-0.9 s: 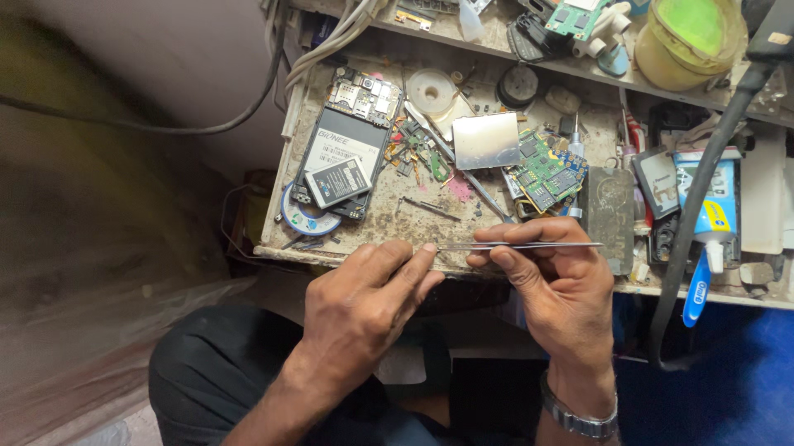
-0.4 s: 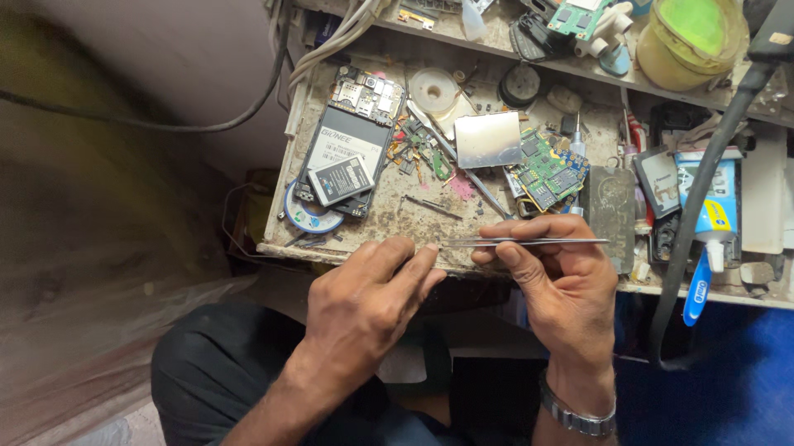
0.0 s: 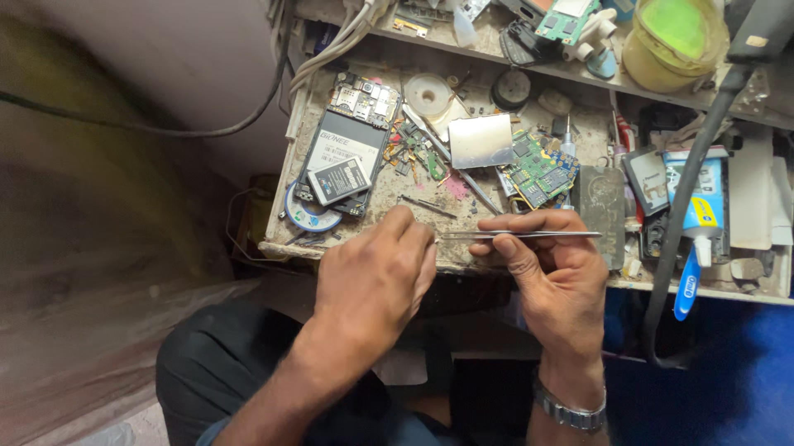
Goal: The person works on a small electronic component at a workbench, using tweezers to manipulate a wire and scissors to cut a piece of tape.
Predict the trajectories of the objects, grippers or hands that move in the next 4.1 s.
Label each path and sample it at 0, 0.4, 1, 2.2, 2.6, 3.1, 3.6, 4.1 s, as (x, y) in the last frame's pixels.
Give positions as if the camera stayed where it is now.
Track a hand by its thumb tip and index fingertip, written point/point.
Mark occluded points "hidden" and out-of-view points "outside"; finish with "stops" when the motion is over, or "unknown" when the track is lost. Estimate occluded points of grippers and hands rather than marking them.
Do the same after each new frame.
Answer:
metal tweezers: (519, 234) (523, 233) (521, 233) (518, 233) (515, 236) (511, 248) (515, 254) (521, 258)
left hand: (437, 248)/(421, 249) (411, 248)/(414, 238) (408, 249)/(413, 234) (408, 244)/(412, 227) (417, 250)/(417, 233) (421, 269)/(421, 247) (434, 264)/(425, 258) (433, 266)/(423, 258)
right hand: (503, 239)/(511, 224) (505, 238)/(516, 224) (504, 238)/(513, 222) (503, 238)/(512, 223) (499, 241)/(511, 225) (493, 255)/(509, 237) (496, 263)/(515, 243) (502, 269)/(524, 252)

